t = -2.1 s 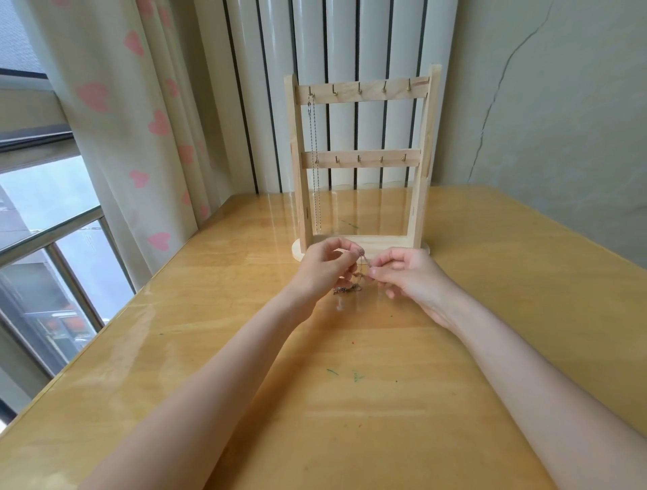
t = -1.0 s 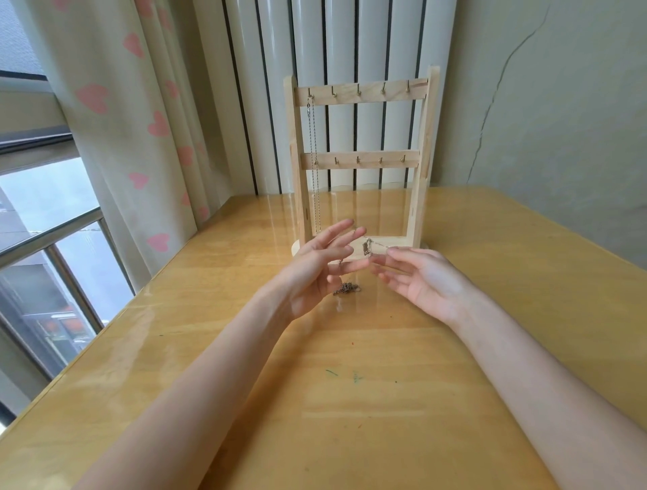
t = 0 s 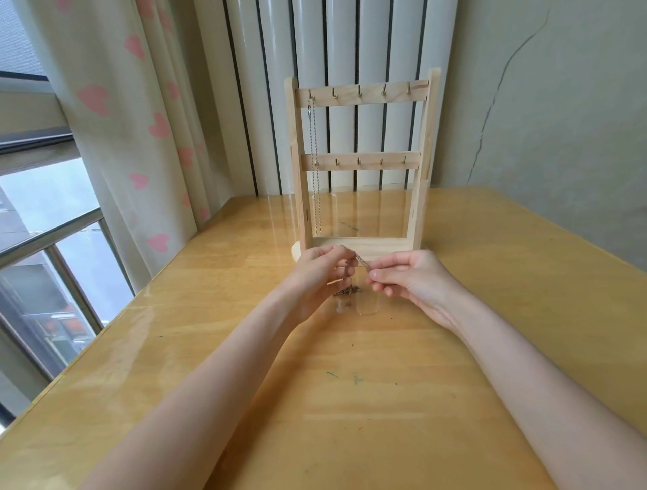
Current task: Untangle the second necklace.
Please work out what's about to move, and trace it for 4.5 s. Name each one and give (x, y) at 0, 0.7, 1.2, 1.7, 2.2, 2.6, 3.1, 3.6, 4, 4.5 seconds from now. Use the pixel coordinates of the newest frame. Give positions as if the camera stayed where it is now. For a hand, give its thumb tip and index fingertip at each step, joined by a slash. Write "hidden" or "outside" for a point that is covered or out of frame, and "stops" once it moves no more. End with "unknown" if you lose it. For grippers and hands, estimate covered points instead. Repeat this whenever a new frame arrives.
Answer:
thin silver chain necklace: (364, 267) (361, 265) (365, 269) (364, 280) (366, 281) (370, 282) (369, 283) (367, 283) (377, 276) (363, 266)
left hand: (354, 253)/(356, 259) (356, 238)/(355, 245) (357, 252)/(355, 258) (362, 270)/(362, 275) (360, 265)/(361, 270) (365, 268)/(364, 273) (364, 270)/(364, 270) (360, 270)/(359, 270) (361, 273)/(360, 274) (344, 253)/(342, 254)
right hand: (370, 280)/(368, 272) (361, 274)/(353, 276) (376, 266)/(371, 257) (365, 271)/(365, 264) (363, 271)/(364, 269) (372, 270)/(377, 274) (367, 263)/(378, 263) (370, 273)/(373, 257) (382, 253)/(394, 246) (387, 249)/(393, 245)

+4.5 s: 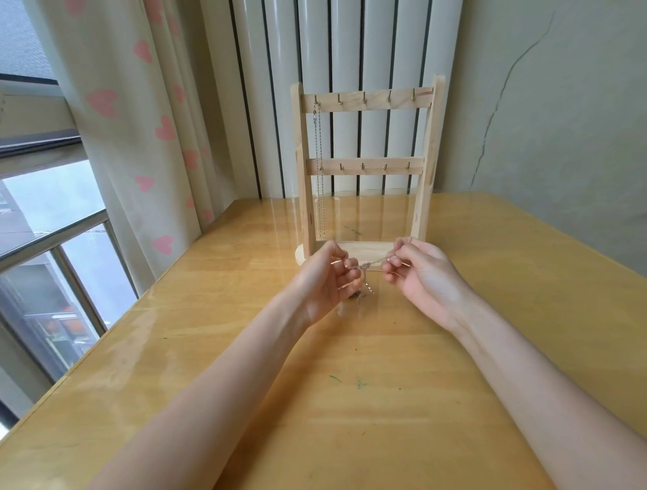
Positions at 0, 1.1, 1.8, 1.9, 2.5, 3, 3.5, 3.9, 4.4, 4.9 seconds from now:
thin silver chain necklace: (367, 271) (373, 281) (385, 272) (385, 273) (366, 275) (378, 280) (368, 294) (368, 309) (367, 293) (372, 282)
left hand: (347, 257)/(346, 258) (364, 257)/(366, 263) (382, 277)/(387, 277) (383, 277)/(387, 278) (369, 267)/(368, 259) (372, 277)/(376, 276) (369, 282)/(370, 284) (372, 299)/(368, 300) (363, 282)/(359, 282) (337, 254)/(341, 255)
right hand: (391, 254)/(397, 250) (373, 258)/(380, 244) (396, 241)/(398, 234) (395, 243)/(396, 235) (371, 267)/(373, 269) (374, 273)/(378, 275) (369, 279)/(381, 264) (370, 306)/(366, 286) (365, 282)/(369, 287) (370, 281)/(371, 283)

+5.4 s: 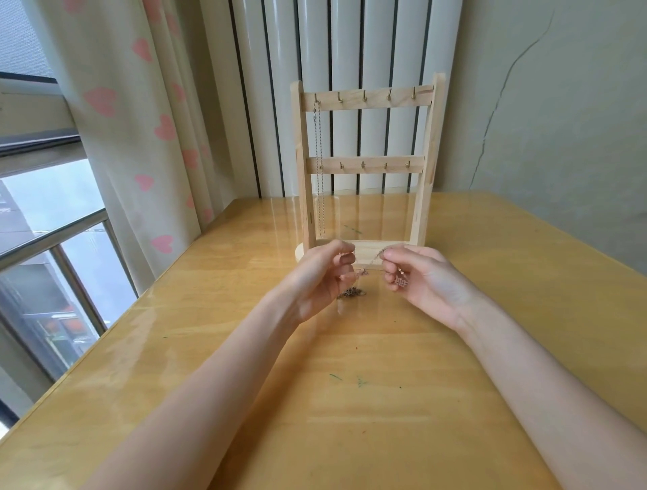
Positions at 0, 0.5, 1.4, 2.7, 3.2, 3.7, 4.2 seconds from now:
thin silver chain necklace: (376, 265) (387, 270) (374, 270) (387, 275) (377, 264) (377, 284) (380, 279)
left hand: (356, 248)/(351, 248) (378, 273)/(383, 278) (370, 262)/(364, 276) (381, 277)/(382, 273) (362, 254)/(366, 254) (369, 267)/(365, 263) (363, 270)/(360, 263)
right hand: (379, 256)/(383, 258) (393, 241)/(396, 247) (371, 269)/(367, 271) (379, 255)/(378, 265) (389, 249)/(388, 255) (367, 278)/(372, 282) (380, 263)/(384, 261)

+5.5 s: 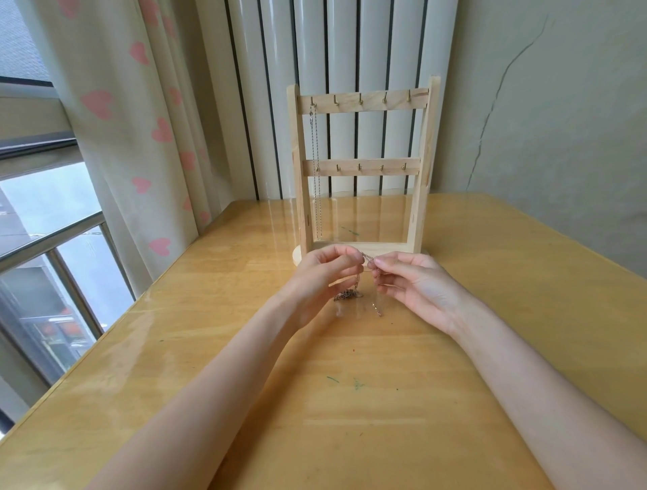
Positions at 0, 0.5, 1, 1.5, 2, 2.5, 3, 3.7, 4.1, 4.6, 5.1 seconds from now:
thin silver chain necklace: (373, 278) (373, 280) (372, 283) (372, 285) (382, 284) (373, 290) (371, 300) (371, 301) (372, 306) (372, 293) (373, 299)
left hand: (364, 255)/(361, 258) (362, 259)/(360, 260) (369, 266)/(362, 257) (370, 269)/(357, 262) (364, 260)/(363, 262) (370, 269)/(369, 278) (359, 288)/(363, 292) (362, 288)/(362, 290) (364, 297)/(363, 298) (360, 271)/(363, 281) (367, 280)/(368, 284)
right hand: (372, 263)/(368, 265) (368, 268)/(368, 267) (371, 260)/(368, 266) (372, 269)/(373, 268) (379, 262)/(380, 266) (372, 272)/(371, 273) (369, 286)/(368, 288) (367, 284)/(364, 289) (368, 292)/(365, 297) (368, 279)/(364, 285) (368, 279)/(366, 283)

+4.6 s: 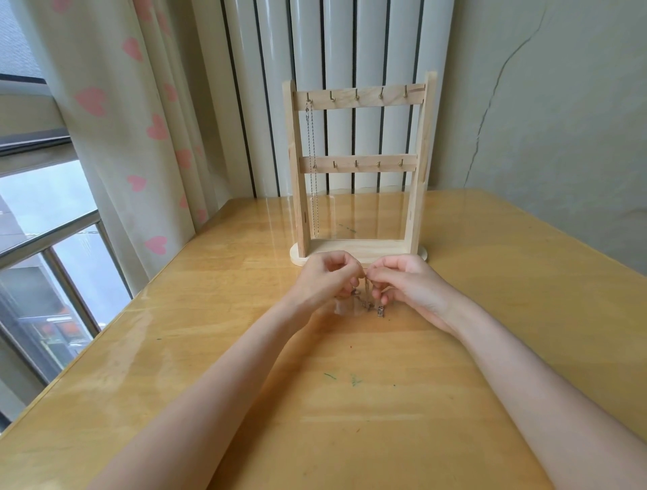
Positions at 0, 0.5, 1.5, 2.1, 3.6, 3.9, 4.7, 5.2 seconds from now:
thin silver chain necklace: (369, 290) (370, 296) (360, 301) (372, 289) (365, 285) (374, 285) (376, 289) (368, 290)
left hand: (357, 268)/(360, 278) (364, 277)/(365, 281) (353, 277)/(357, 278) (369, 283)/(367, 271) (361, 265)/(360, 275) (359, 267)/(356, 273) (373, 272)/(375, 278) (367, 265)/(364, 271)
right hand: (365, 275)/(361, 282) (365, 275)/(363, 279) (360, 322)/(362, 319) (364, 271)/(365, 270) (362, 272)/(363, 258) (373, 269)/(380, 254) (374, 278)/(378, 263) (364, 282)/(359, 264)

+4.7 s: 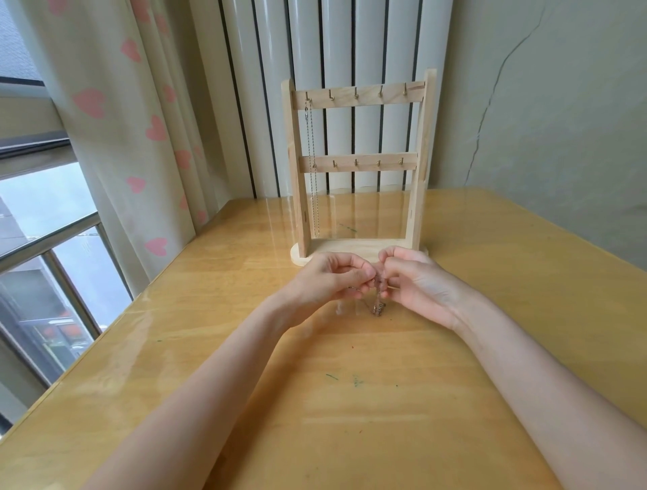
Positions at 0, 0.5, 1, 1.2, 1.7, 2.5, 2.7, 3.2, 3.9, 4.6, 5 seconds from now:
thin silver chain necklace: (377, 289) (369, 290) (370, 290) (377, 292) (374, 292) (367, 292) (371, 298) (370, 299) (372, 305) (368, 292) (369, 288)
left hand: (374, 272)/(376, 278) (368, 264)/(365, 271) (371, 266)/(373, 278) (374, 270)/(378, 284) (372, 268)/(374, 279) (363, 265)/(365, 276) (368, 276)/(368, 288) (362, 282)/(359, 284) (372, 289)/(364, 278) (358, 262)/(350, 256) (353, 258)/(342, 250)
right hand: (375, 278)/(379, 262) (365, 282)/(360, 263) (366, 270)/(365, 272) (369, 272)/(367, 274) (370, 270)/(381, 264) (364, 270)/(365, 271) (368, 277)/(372, 280) (367, 281)/(371, 287) (365, 282)/(371, 298) (370, 275)/(377, 274) (369, 276)/(372, 259)

